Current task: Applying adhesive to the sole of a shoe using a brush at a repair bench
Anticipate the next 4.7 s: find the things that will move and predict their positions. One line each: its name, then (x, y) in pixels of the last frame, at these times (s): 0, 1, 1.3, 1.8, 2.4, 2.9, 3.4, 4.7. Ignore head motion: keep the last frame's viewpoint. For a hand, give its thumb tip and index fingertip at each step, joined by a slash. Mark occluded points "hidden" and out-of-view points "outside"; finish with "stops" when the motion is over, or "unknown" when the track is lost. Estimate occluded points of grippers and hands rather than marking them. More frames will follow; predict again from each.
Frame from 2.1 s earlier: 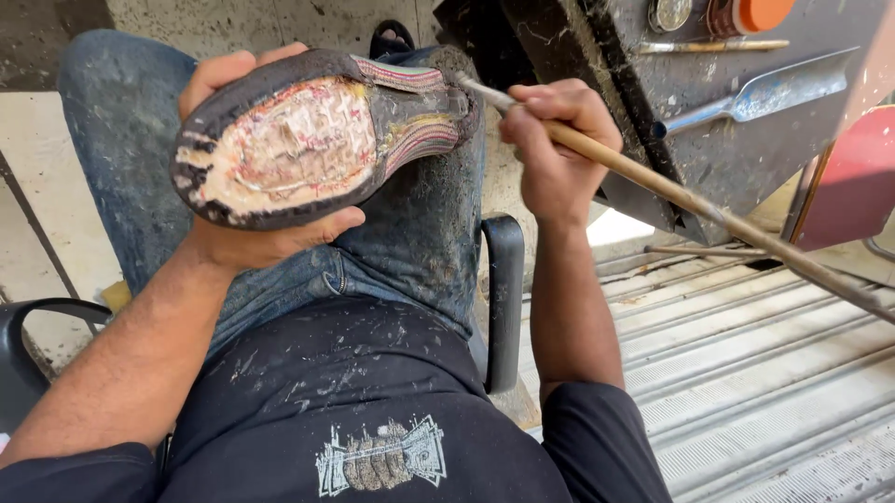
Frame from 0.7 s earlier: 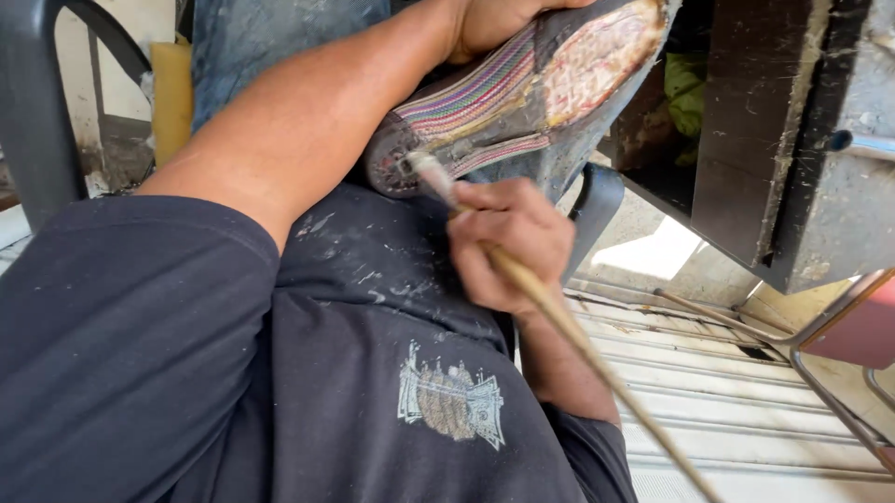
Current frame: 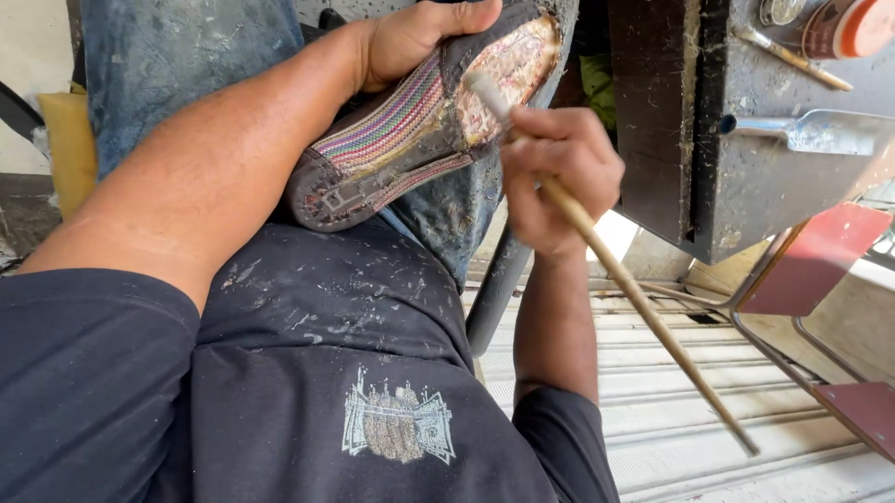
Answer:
long wooden glue brush: (613, 265) (644, 223) (680, 232) (668, 191) (686, 213) (669, 226) (776, 125) (653, 321)
brown shoe with striped trim: (424, 119) (428, 123) (430, 126) (423, 124) (421, 127) (419, 137) (418, 129) (449, 66)
left hand: (496, 10)/(512, 73) (499, 14)/(512, 93) (501, 15)/(513, 92) (496, 18)/(510, 79) (500, 22)/(504, 78) (505, 26)/(504, 84) (505, 27)/(497, 84) (436, 164)/outside
right hand: (498, 153)/(502, 171) (517, 140)/(528, 154) (516, 151)/(524, 160) (583, 84)/(589, 105) (582, 84)/(592, 102) (580, 70)/(591, 92) (571, 79)/(585, 106) (509, 173)/(513, 182)

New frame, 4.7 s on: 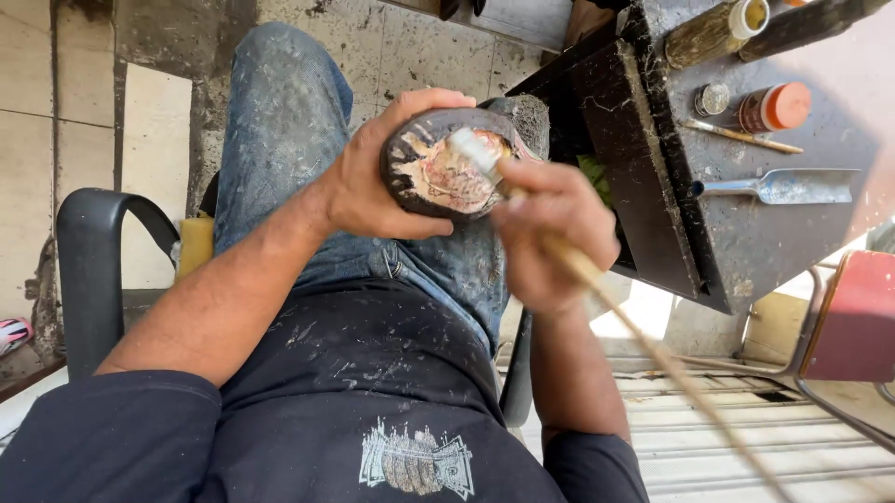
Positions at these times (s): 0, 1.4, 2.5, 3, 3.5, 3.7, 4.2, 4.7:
long wooden glue brush: (615, 310) (677, 224) (560, 148) (670, 266) (767, 371) (771, 347) (791, 370) (781, 358)
brown shoe with striped trim: (454, 162) (493, 81) (440, 71) (785, 193) (832, 276) (807, 253) (817, 256) (817, 256)
left hand: (452, 225)/(459, 100) (510, 136)/(503, 71) (397, 105)/(409, 65) (398, 162)/(444, 164) (406, 191)/(430, 162) (406, 163)/(421, 127) outside outside
right hand: (497, 218)/(501, 225) (584, 233)/(604, 203) (490, 177)/(486, 160) (784, 357)/(788, 272) (804, 337)/(783, 319) (782, 301)/(743, 287) (773, 341)/(768, 352) (725, 281)/(756, 295)

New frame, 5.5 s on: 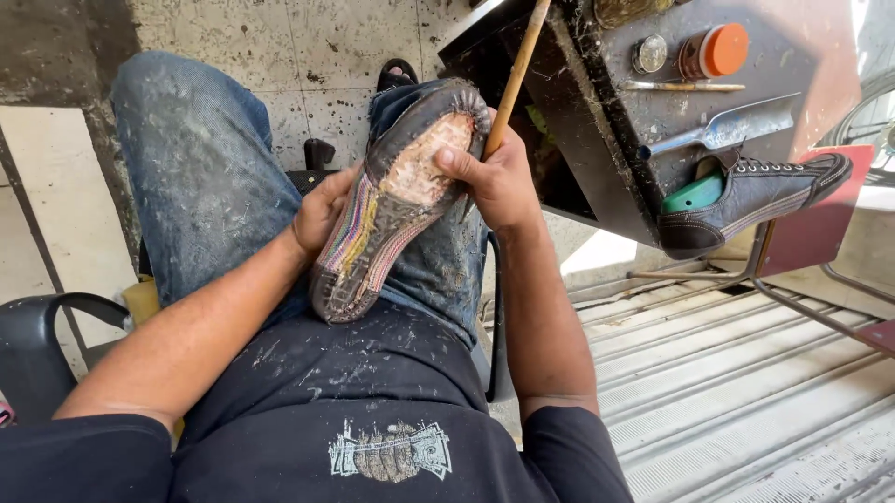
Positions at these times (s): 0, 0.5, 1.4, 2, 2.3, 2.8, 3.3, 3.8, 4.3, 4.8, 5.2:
long wooden glue brush: (512, 91) (800, 118) outside (793, 56) (641, 211) (562, 266) (591, 294) (597, 311) (613, 309) (603, 342) (692, 305)
brown shoe with striped trim and pleated toe: (399, 198) (374, 134) (382, 94) (395, 97) (399, 124) (399, 169) (405, 178) (411, 189) (410, 187) (420, 205) (424, 187)
left hand: (349, 181)/(387, 171) (349, 130)/(396, 68) (387, 172)/outside (383, 170)/outside (403, 205)/(364, 40) (425, 258)/(386, 118) (426, 269)/(390, 133) (430, 276)/(393, 144) (408, 279)/(406, 126) (441, 286)/(423, 168) (438, 270)/(413, 151)
right hand: (429, 147)/(448, 124) (714, 94)/(668, 85) outside (801, 3)/(768, 32) (510, 167)/(535, 146) (469, 214)/(493, 212) (473, 221)/(498, 229) (470, 242)/(493, 246) (501, 214)/(520, 219) (491, 225)/(512, 236) (513, 201)/(529, 213)

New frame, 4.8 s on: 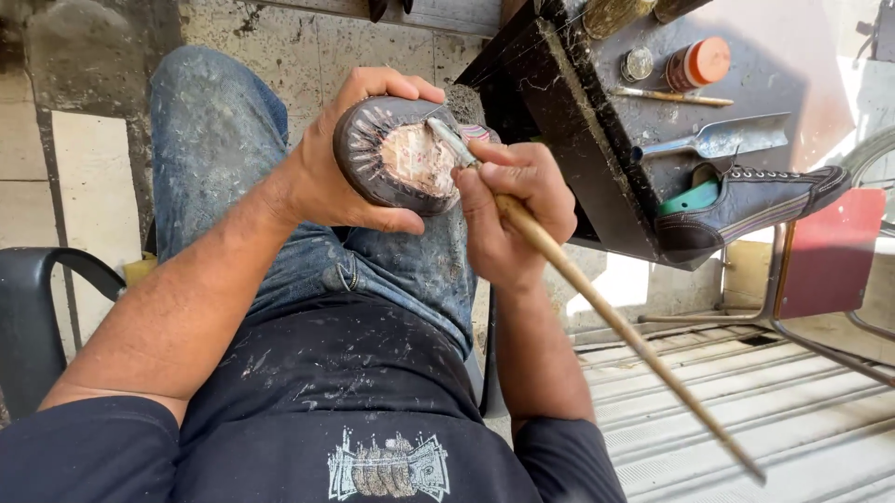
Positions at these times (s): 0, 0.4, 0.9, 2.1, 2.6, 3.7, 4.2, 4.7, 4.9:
long wooden glue brush: (585, 289) (679, 259) outside (758, 85) (596, 253) (569, 296) (573, 291) (569, 269) (568, 269)
brown shoe with striped trim and pleated toe: (408, 155) (413, 139) (400, 126) (395, 117) (403, 153) (410, 181) (412, 173) stops
left hand: (421, 229)/(407, 95) (420, 213)/(398, 79) (407, 202)/(401, 63) (400, 197)/(388, 64) (409, 230)/(390, 102) (416, 245)/(395, 130) (416, 244)/(396, 126) (409, 235)/(388, 117) (414, 236)/(395, 117)
right hand: (472, 165)/(492, 177) (498, 157)/(513, 167) (753, 22)/(756, 8) (753, 39)/(728, 47) (485, 177)/(501, 178) (460, 193)/(476, 198) (463, 207)/(479, 214) (462, 189)/(481, 194) (464, 184)/(478, 190)

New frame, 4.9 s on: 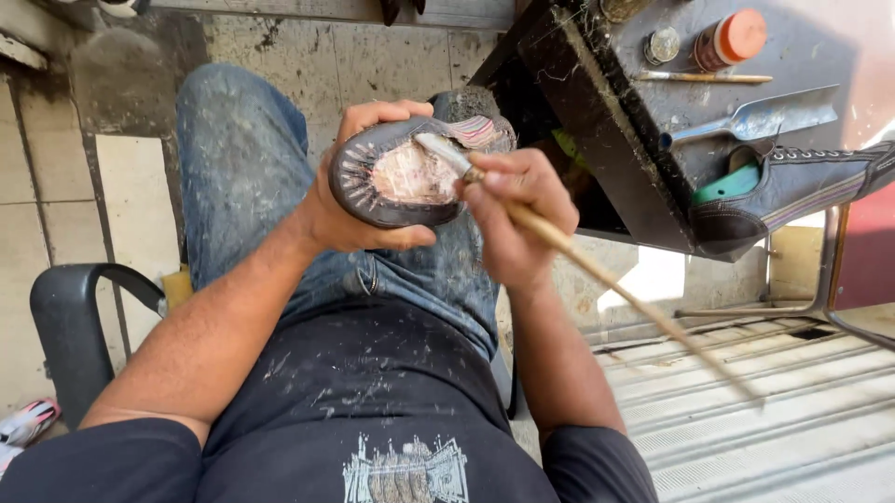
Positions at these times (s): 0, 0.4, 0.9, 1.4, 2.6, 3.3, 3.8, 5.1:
long wooden glue brush: (587, 264) (626, 272) (622, 254) (577, 243) (631, 206) (658, 216) (624, 233) (542, 245)
brown shoe with striped trim and pleated toe: (420, 169) (413, 163) (414, 160) (404, 147) (414, 148) (419, 147) (413, 155) (402, 189)
left hand: (427, 236)/(402, 116) (425, 222)/(394, 108) (426, 222)/(392, 107) (421, 210)/(389, 93) (437, 213)/(419, 87) (430, 217)/(410, 92) (423, 225)/(400, 104) (374, 51)/(462, 128)
right hand: (475, 181)/(491, 186) (506, 172)/(521, 179) (499, 164)/(515, 170) (459, 157)/(478, 160) (495, 141)/(510, 140) (525, 152)/(540, 159) (500, 167)/(519, 171) (438, 177)/(450, 183)

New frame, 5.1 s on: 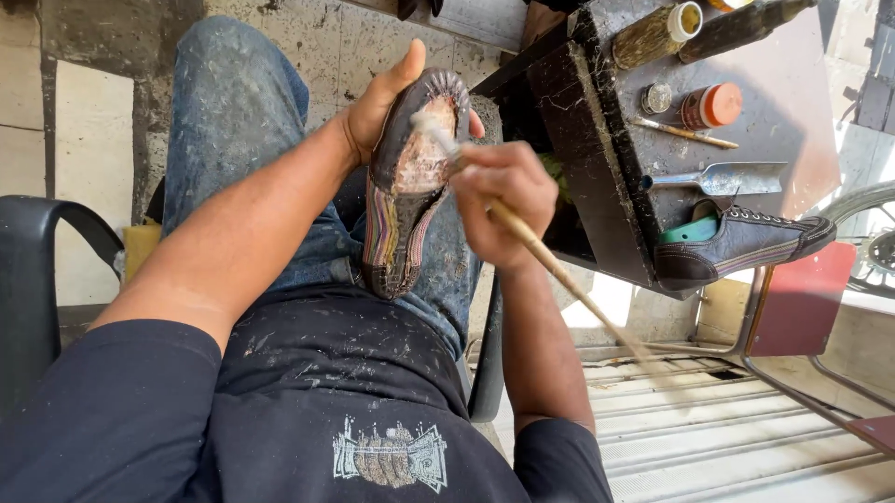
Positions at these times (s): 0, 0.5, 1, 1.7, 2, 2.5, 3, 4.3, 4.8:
long wooden glue brush: (543, 254) (530, 249) (532, 237) (504, 242) (531, 224) (840, 142) outside (567, 228) (547, 242)
brown shoe with striped trim and pleated toe: (413, 182) (423, 187) (417, 194) (418, 190) (415, 190) (423, 178) (432, 166) (441, 181) (434, 188)
left hand: (414, 47)/(478, 135) (446, 62)/(478, 124) (451, 84)/(472, 105) (452, 87)/(472, 106) (451, 87)/(469, 108) (455, 69)/(486, 97) (458, 54)/(496, 94) (473, 62)/(507, 107) (474, 82)/(501, 113)
right hand: (456, 176)/(467, 183) (475, 150)/(482, 162) (473, 151)/(480, 160) (463, 137)/(472, 151) (472, 137)/(479, 149) (737, 54)/(729, 79) (710, 13)/(723, 1) (510, 146)/(521, 152) (502, 154)/(514, 168)

